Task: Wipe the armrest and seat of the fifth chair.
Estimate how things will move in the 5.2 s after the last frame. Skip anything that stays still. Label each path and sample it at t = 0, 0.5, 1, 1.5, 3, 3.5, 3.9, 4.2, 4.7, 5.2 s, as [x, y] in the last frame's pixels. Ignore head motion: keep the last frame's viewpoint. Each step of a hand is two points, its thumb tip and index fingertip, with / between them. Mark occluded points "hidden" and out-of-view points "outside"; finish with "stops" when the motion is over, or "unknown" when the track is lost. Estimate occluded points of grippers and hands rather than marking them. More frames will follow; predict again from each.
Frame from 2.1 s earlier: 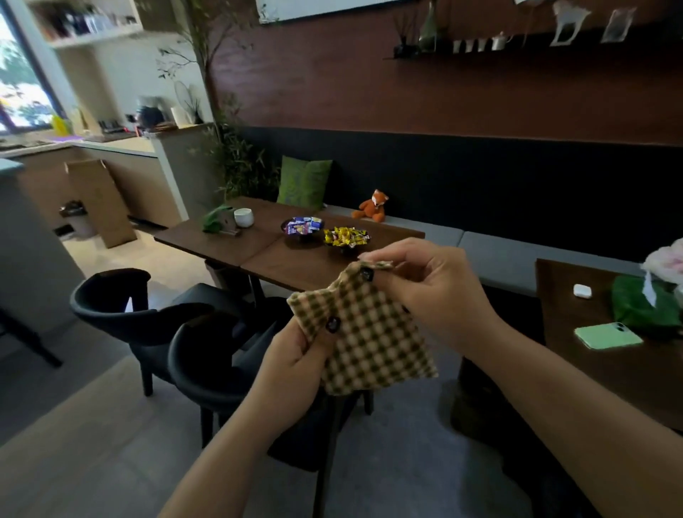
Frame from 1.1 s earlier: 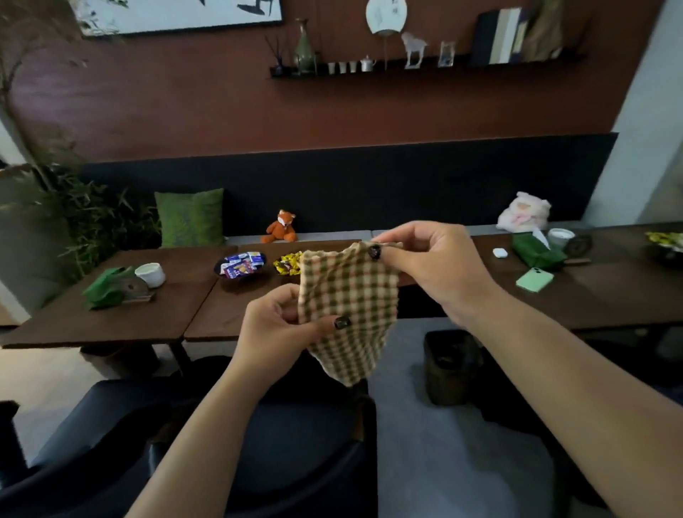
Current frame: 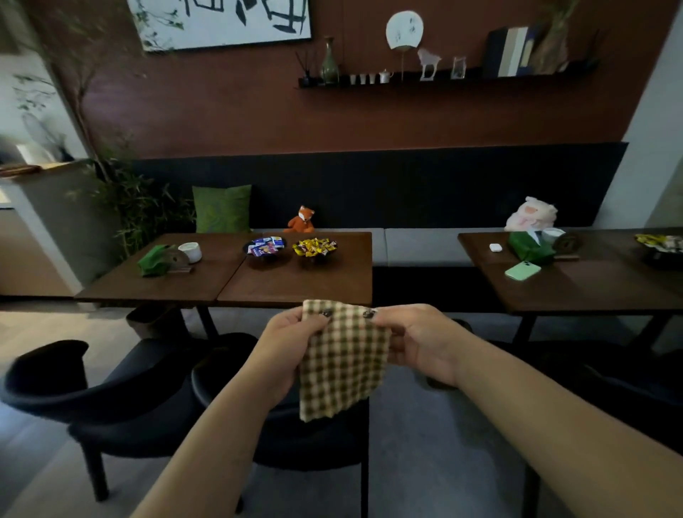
checkered cloth: [341, 356] [318, 305] [261, 335] [287, 373] [363, 358] [351, 360] [355, 357] [361, 353] [368, 363] [364, 384]
left hand: [328, 317]/[339, 322] [296, 293]/[309, 283] [248, 319]/[251, 321] [266, 333]/[282, 324] [328, 380]/[328, 377] [328, 370]/[331, 368] [345, 365]/[353, 365] [352, 362]/[355, 364] [354, 358]/[356, 365] [357, 357]/[358, 367]
right hand: [366, 322]/[362, 323] [364, 286]/[349, 235] [294, 305]/[274, 259] [303, 375]/[305, 367] [340, 373]/[346, 372] [338, 373]/[340, 386] [352, 359]/[362, 347] [360, 351]/[359, 354] [368, 366]/[362, 357] [361, 384]/[356, 385]

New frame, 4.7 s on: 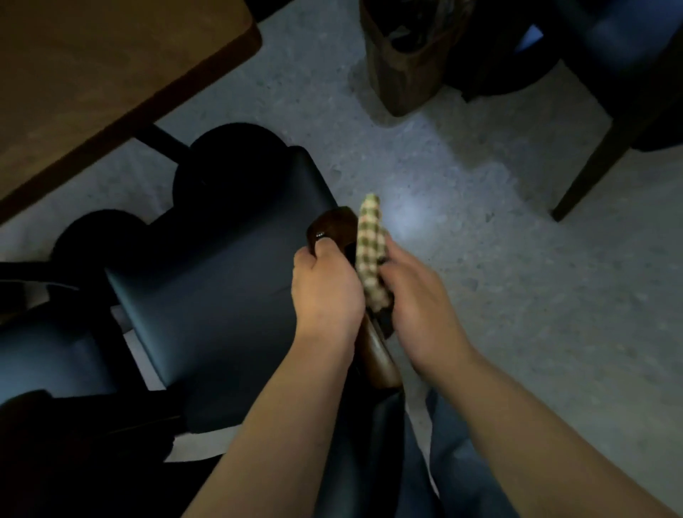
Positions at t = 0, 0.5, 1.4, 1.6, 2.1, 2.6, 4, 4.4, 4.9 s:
checkered cloth: [370, 252] [372, 278] [447, 259] [350, 218] [337, 212] [339, 213] [334, 359] [338, 471] [329, 469]
left hand: [316, 248]/[328, 248] [325, 242]/[337, 252] [349, 207]/[342, 229] [348, 206]/[355, 231] [329, 210]/[331, 242] [298, 231]/[294, 234] outside outside outside
right hand: [377, 264]/[343, 243] [362, 278]/[361, 298] [439, 274]/[427, 256] [376, 216]/[352, 199] [351, 205]/[322, 193] [356, 216]/[336, 197] [329, 391]/[308, 342] outside/[340, 474] outside/[329, 452]

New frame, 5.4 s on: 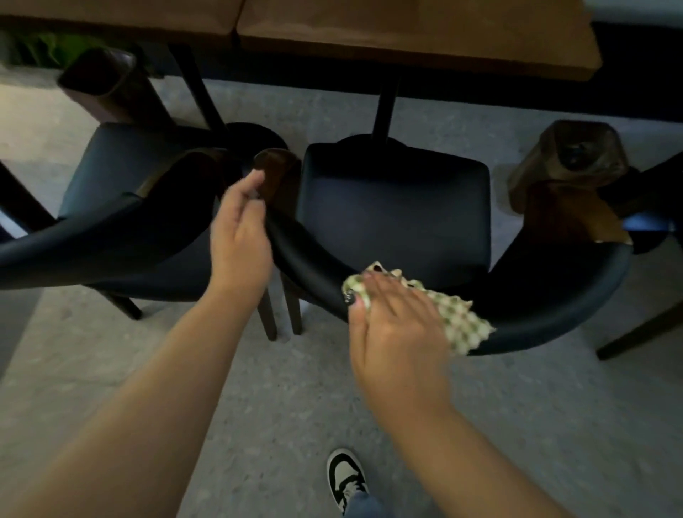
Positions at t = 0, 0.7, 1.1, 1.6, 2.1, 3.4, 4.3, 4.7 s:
checkered cloth: [425, 308] [267, 211] [264, 181] [257, 145] [268, 138] [290, 146] [302, 213] [298, 208]
left hand: [261, 200]/[264, 173] [220, 185]/[239, 186] [214, 142]/[263, 164] [232, 160]/[266, 172] [239, 170]/[271, 191] [246, 173]/[264, 201] [245, 174]/[265, 189] [245, 172]/[266, 188]
right hand: [360, 297]/[366, 284] [273, 235]/[262, 198] [268, 185]/[260, 190] [257, 144]/[261, 159] [246, 167]/[268, 178] [288, 155]/[287, 149] [307, 229]/[295, 224] [304, 228]/[280, 208]

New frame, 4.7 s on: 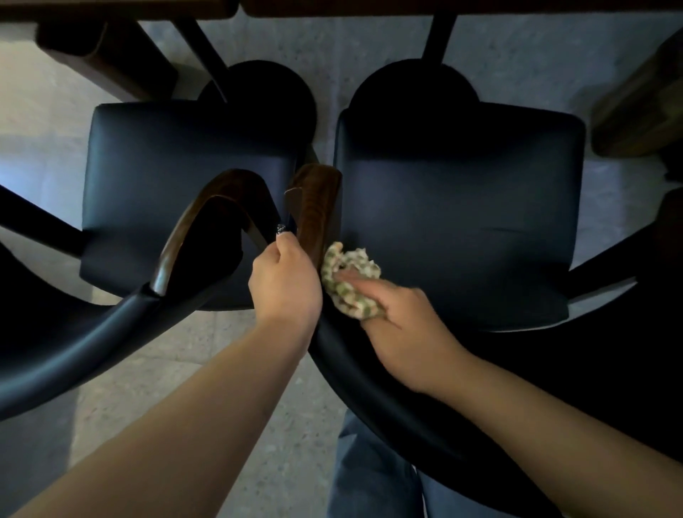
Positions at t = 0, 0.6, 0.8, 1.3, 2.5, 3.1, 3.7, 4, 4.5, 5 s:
checkered cloth: [351, 281] [342, 270] [362, 270] [354, 269] [463, 386] [669, 320] [545, 369] [388, 284] [424, 329] [412, 314]
left hand: [278, 232]/[308, 260] [279, 234]/[298, 243] [276, 235]/[295, 242] [291, 224]/[316, 247] [296, 297]/[288, 312] [290, 296]/[280, 314] [282, 264]/[279, 279] [277, 260]/[279, 274] [277, 261]/[284, 274] [277, 264]/[297, 279]
right hand: [361, 314]/[327, 279] [353, 282]/[333, 259] [374, 288]/[359, 274] [370, 270]/[355, 288] [505, 414]/[455, 377] outside/[655, 298] [583, 382]/[553, 375] [403, 302]/[384, 294] [451, 340]/[422, 339] [428, 335]/[411, 335]

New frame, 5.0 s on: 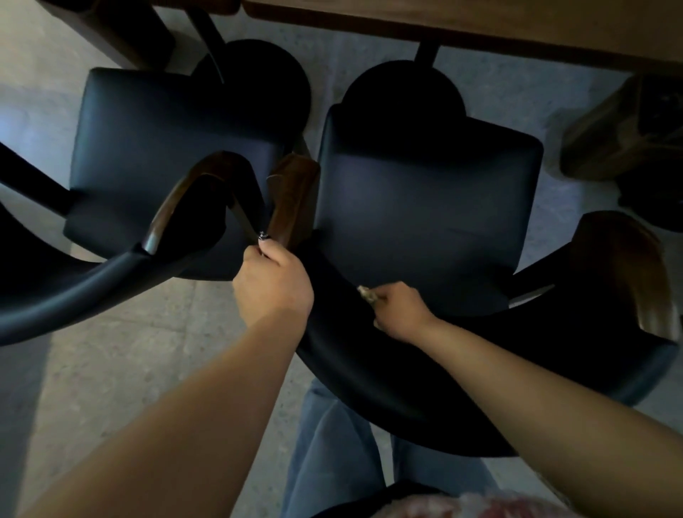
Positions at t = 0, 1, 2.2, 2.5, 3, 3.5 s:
checkered cloth: [368, 295] [480, 312] [372, 298] [315, 256] [533, 285] [549, 307]
left hand: [254, 239]/[271, 254] [256, 235]/[266, 250] [255, 237]/[268, 253] [256, 237]/[268, 251] [255, 233]/[256, 248] [256, 234]/[256, 246]
right hand: [378, 313]/[365, 312] [493, 318]/[494, 309] [370, 296]/[377, 301] [325, 270]/[310, 257] [536, 309]/[521, 286] [549, 316]/[539, 316]

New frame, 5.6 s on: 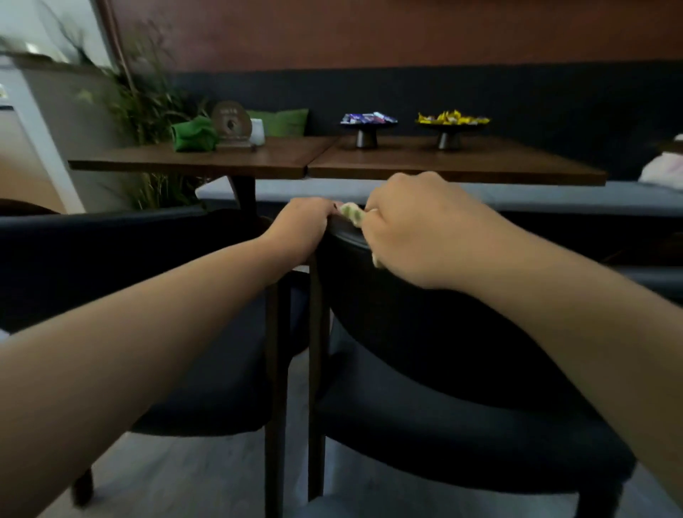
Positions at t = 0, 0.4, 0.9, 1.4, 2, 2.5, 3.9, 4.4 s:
checkered cloth: [357, 219] [335, 240] [328, 244] [299, 252] [299, 231] [307, 248] [319, 276] [335, 314]
left hand: [330, 206]/[339, 220] [294, 177]/[337, 220] [305, 198]/[319, 213] [305, 198]/[332, 214] [305, 196]/[324, 218] [303, 198]/[328, 217] [301, 199]/[331, 216] [308, 199]/[335, 215]
right hand: [357, 210]/[377, 237] [324, 268]/[311, 232] [299, 281]/[295, 248] [299, 290]/[287, 245] [300, 280]/[290, 239] [300, 296]/[300, 269] [328, 316]/[320, 286] [343, 348]/[337, 324]

